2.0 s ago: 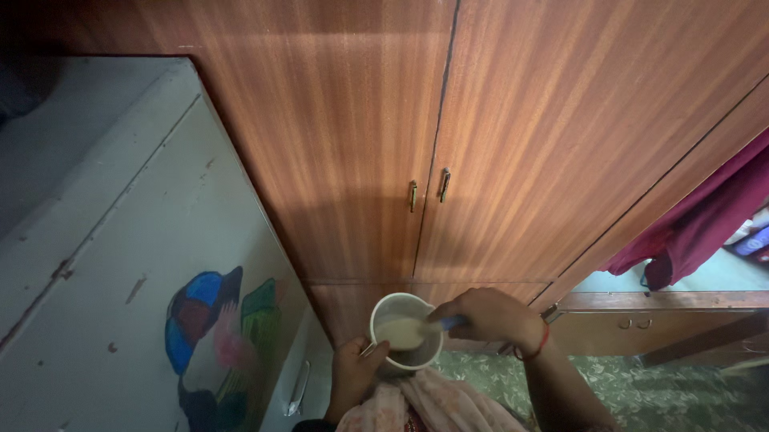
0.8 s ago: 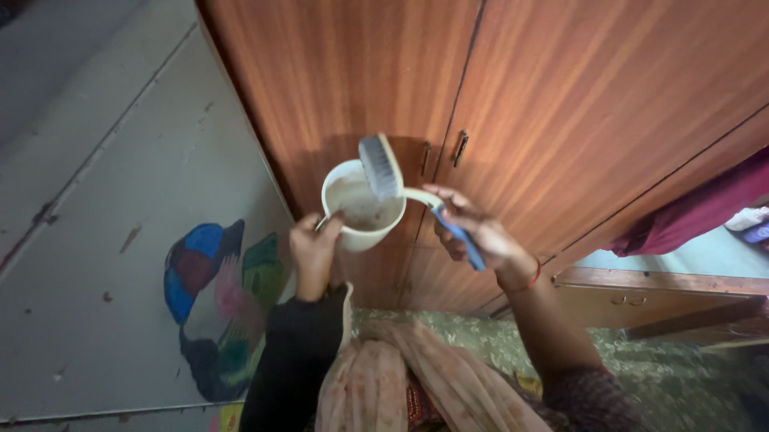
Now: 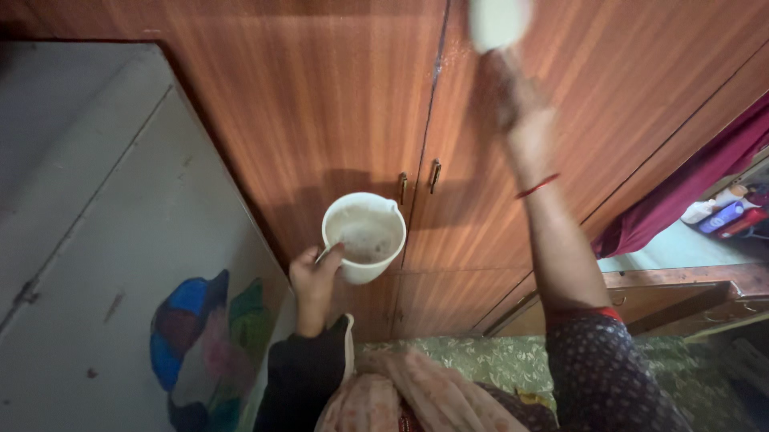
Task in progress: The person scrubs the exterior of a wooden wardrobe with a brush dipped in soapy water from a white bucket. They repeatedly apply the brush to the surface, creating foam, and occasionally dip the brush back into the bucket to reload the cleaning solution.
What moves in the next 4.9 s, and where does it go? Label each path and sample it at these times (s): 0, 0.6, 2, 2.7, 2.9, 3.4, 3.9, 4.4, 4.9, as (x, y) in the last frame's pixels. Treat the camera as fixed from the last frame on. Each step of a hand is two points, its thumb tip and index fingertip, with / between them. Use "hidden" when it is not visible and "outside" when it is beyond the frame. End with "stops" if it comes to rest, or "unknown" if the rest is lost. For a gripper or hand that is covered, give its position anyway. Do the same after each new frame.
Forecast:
small white plastic bucket with handle: (363, 238) (379, 257) (381, 264) (401, 257) (406, 252) (399, 245) (369, 235) (307, 251) (245, 286)
cream scrub brush with blue grip: (503, 46) hidden hidden (616, 71) (490, 125) (460, 78) outside outside outside
left hand: (338, 248)/(339, 256) (353, 263)/(352, 275) (358, 268)/(355, 281) (378, 259)/(376, 270) (380, 255)/(380, 264) (372, 248)/(373, 253) (341, 244)/(340, 248) (278, 267)/(280, 270) (214, 310)/(218, 313)
right hand: (513, 90)/(505, 65) (569, 40)/(570, 10) outside (605, 110)/(613, 83) (501, 159)/(500, 129) (475, 120)/(462, 78) outside outside outside

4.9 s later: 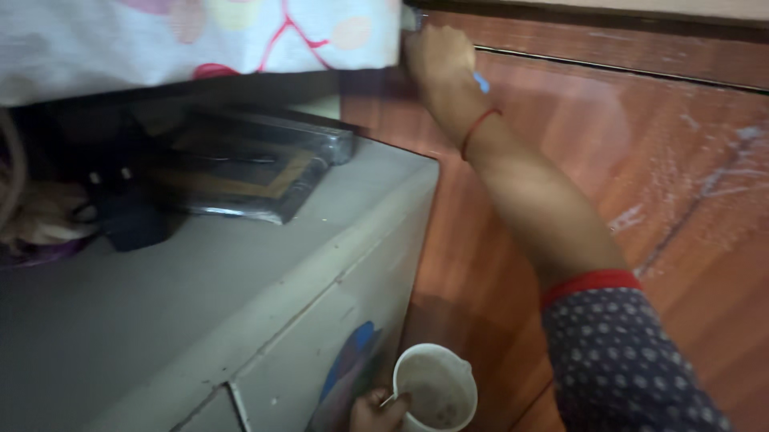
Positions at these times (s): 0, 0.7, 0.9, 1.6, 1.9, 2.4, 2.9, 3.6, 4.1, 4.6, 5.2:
small white plastic bucket with handle: (435, 390) (451, 396) (455, 395) (490, 403) (500, 417) (510, 426) (522, 425) (502, 410) (501, 372) (498, 344) (491, 410)
cream scrub brush with blue grip: (418, 26) (421, 86) (428, 133) (522, 124) (547, 228) (540, 322) (653, 237) (510, 414) (535, 355) (595, 174) (477, 175)
left hand: (406, 398)/(405, 403) (421, 399)/(423, 401) (425, 399)/(424, 401) (456, 403)/(453, 414) (467, 411)/(464, 423) (478, 420)/(478, 430) (490, 418)/(490, 425) (481, 413)/(475, 423) (473, 382)/(470, 387) (472, 351)/(468, 372) (465, 414)/(463, 431)
right hand: (423, 49)/(422, 54) (432, 98)/(414, 92) (436, 134)/(425, 133) (546, 156)/(535, 140) (542, 240)/(536, 226) (560, 339)/(536, 315) (677, 276)/(687, 270) (526, 428)/(513, 416) (564, 380)/(535, 363) (593, 187)/(588, 158) (496, 187)/(484, 178)

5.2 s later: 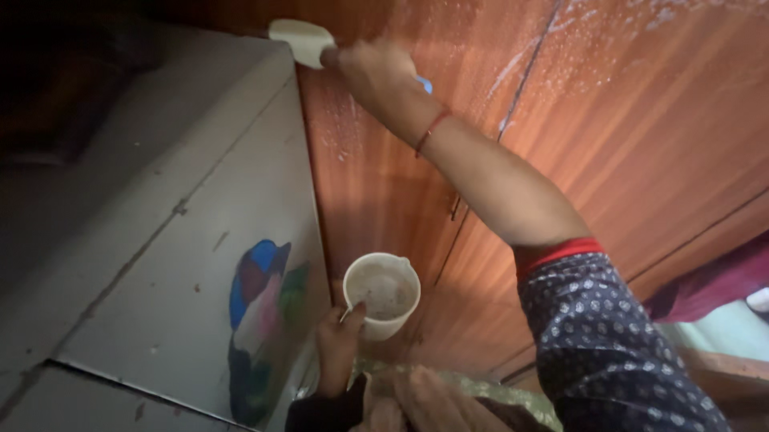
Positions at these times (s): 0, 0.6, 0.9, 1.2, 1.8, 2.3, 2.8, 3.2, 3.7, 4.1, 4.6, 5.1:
small white plastic bucket with handle: (382, 295) (391, 294) (399, 297) (402, 298) (438, 300) (487, 297) (514, 292) (518, 291) (526, 301) (486, 305) (426, 307) (369, 312)
cream scrub brush with blue grip: (332, 55) (399, 164) (423, 202) (617, 58) (659, 103) outside outside outside outside (674, 150) (430, 231) hidden
left hand: (360, 306)/(360, 320) (369, 303)/(370, 312) (377, 302)/(375, 314) (379, 306)/(378, 317) (415, 303)/(414, 312) (463, 293)/(457, 303) (484, 287)/(480, 296) (489, 288)/(487, 295) (497, 292)/(492, 300) (457, 302)/(456, 310) (399, 311)/(403, 317) (344, 329)/(348, 339)

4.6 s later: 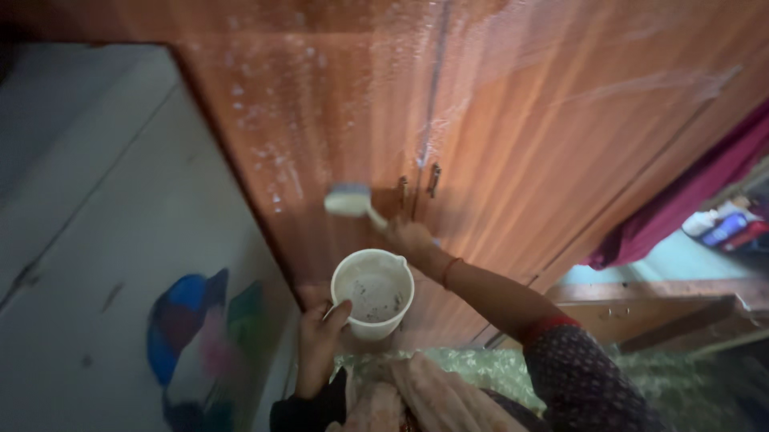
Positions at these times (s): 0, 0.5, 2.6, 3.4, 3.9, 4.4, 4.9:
small white plastic bucket with handle: (373, 293) (315, 309) (413, 294) (422, 283) (420, 281) (383, 293) (329, 315)
cream scrub brush with blue grip: (373, 214) hidden (755, 77) (667, 115) (508, 177) (390, 174) (282, 46)
left hand: (346, 302)/(351, 307) (290, 331)/(297, 339) (386, 294)/(384, 304) (397, 282)/(396, 290) (392, 283)/(388, 294) (353, 303)/(357, 311) (303, 333)/(308, 340)
right hand: (390, 228)/(382, 214) (272, 50)/(261, 40) outside (643, 160)/(634, 156) (521, 195)/(518, 185) (400, 196)/(399, 186) (298, 79)/(277, 47)

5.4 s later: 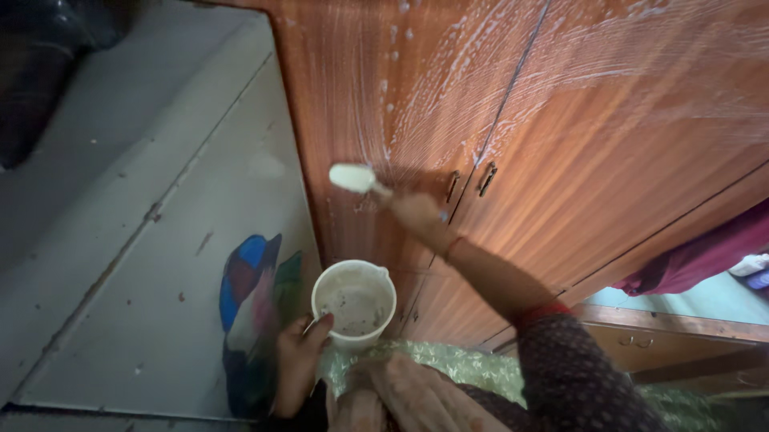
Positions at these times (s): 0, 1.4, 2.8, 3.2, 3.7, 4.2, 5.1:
small white plastic bucket with handle: (353, 304) (477, 278) (470, 287) (451, 288) (410, 290) (373, 292) (387, 311)
cream scrub brush with blue grip: (377, 188) outside (735, 159) (710, 209) (751, 64) (616, 98) (446, 193)
left hand: (330, 316)/(332, 326) (449, 275)/(448, 280) (445, 282)/(447, 287) (425, 288)/(424, 292) (385, 295)/(386, 300) (346, 300)/(349, 309) (360, 316)/(362, 324)
right hand: (399, 199)/(381, 187) outside (694, 204)/(695, 178) (665, 232)/(679, 214) (699, 106)/(703, 82) (614, 120)/(601, 121) (463, 213)/(445, 196)

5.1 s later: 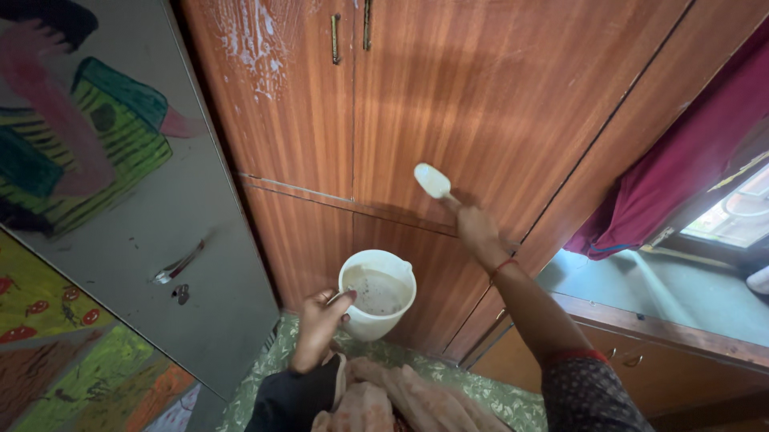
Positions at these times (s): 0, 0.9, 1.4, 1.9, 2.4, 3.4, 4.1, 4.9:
small white plastic bucket with handle: (376, 294) (327, 276) (294, 237) (294, 237) (320, 267) (339, 263) (379, 256) (408, 271)
cream scrub brush with blue grip: (446, 196) (345, 262) (324, 232) (353, 130) (379, 38) (446, 152) (482, 169) (520, 187)
left hand: (350, 295)/(352, 304) (304, 282)/(301, 294) (268, 242)/(268, 262) (272, 248)/(272, 263) (296, 272)/(296, 284) (313, 269)/(311, 281) (358, 257)/(356, 269) (387, 267)/(383, 280)
right hand: (461, 215)/(445, 199) (372, 275)/(344, 267) (349, 243)/(316, 237) (312, 3)/outside (416, 87)/(386, 61) (486, 157)/(452, 143) (606, 56)/(619, 52) (537, 192)/(538, 175)

